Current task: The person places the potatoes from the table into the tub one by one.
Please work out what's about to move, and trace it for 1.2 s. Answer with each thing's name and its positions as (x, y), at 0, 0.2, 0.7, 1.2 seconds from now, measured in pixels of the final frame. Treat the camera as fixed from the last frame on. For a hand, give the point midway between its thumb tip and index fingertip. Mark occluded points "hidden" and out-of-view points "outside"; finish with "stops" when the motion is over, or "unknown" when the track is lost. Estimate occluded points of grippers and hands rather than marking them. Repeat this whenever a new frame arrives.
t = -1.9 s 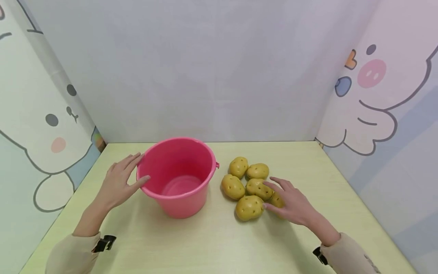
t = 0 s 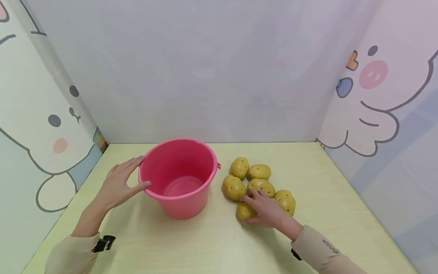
yellow potato: (250, 209) (250, 209) (254, 203) (259, 195)
right hand: (243, 214) (243, 215) (248, 209) (253, 200)

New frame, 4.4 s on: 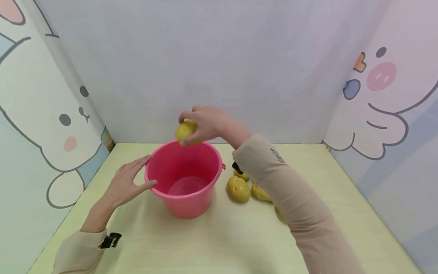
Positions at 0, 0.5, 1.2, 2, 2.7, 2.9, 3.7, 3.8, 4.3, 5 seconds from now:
yellow potato: (188, 133) (176, 139) (176, 154) (190, 188) stops
right hand: (180, 135) (167, 141) (166, 156) (174, 151) (198, 151) (206, 153) (228, 162) (230, 163) (234, 171) (234, 187)

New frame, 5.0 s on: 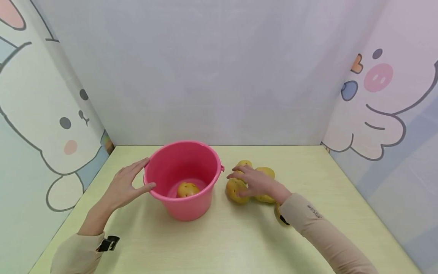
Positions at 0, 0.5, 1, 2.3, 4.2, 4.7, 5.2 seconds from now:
yellow potato: (237, 191) (237, 191) (237, 191) (237, 191) (250, 183) stops
right hand: (232, 189) (232, 195) (231, 196) (230, 197) (245, 190) stops

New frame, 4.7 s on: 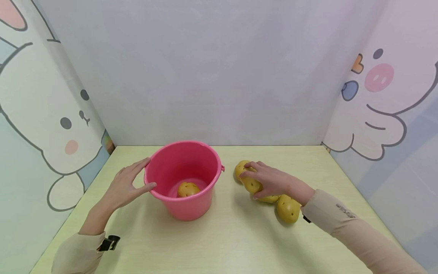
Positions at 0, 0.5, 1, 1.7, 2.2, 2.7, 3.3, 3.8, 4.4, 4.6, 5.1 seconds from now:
yellow potato: (252, 183) (252, 181) (253, 176) (254, 165) (252, 156) (248, 150) (241, 140) (235, 135) (215, 140) (208, 141) (197, 143)
right hand: (247, 189) (247, 190) (249, 184) (249, 174) (248, 166) (244, 160) (235, 150) (227, 142) (205, 145) (199, 146) (186, 147)

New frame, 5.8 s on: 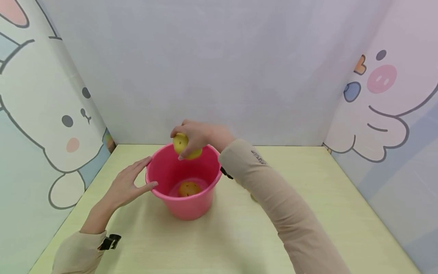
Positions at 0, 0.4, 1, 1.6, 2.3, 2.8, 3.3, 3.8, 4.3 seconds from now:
yellow potato: (186, 146) (181, 150) (177, 157) (178, 193) stops
right hand: (175, 150) (169, 155) (165, 161) (174, 155) (191, 152) (202, 153) (215, 151) (225, 149) (232, 154)

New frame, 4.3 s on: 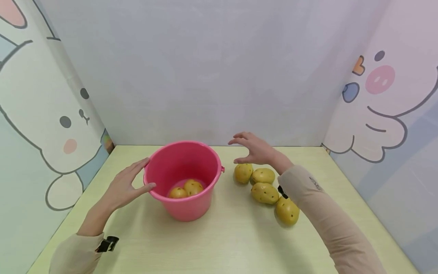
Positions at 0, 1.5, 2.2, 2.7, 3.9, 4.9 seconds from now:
right hand: (232, 154) (237, 174) stops

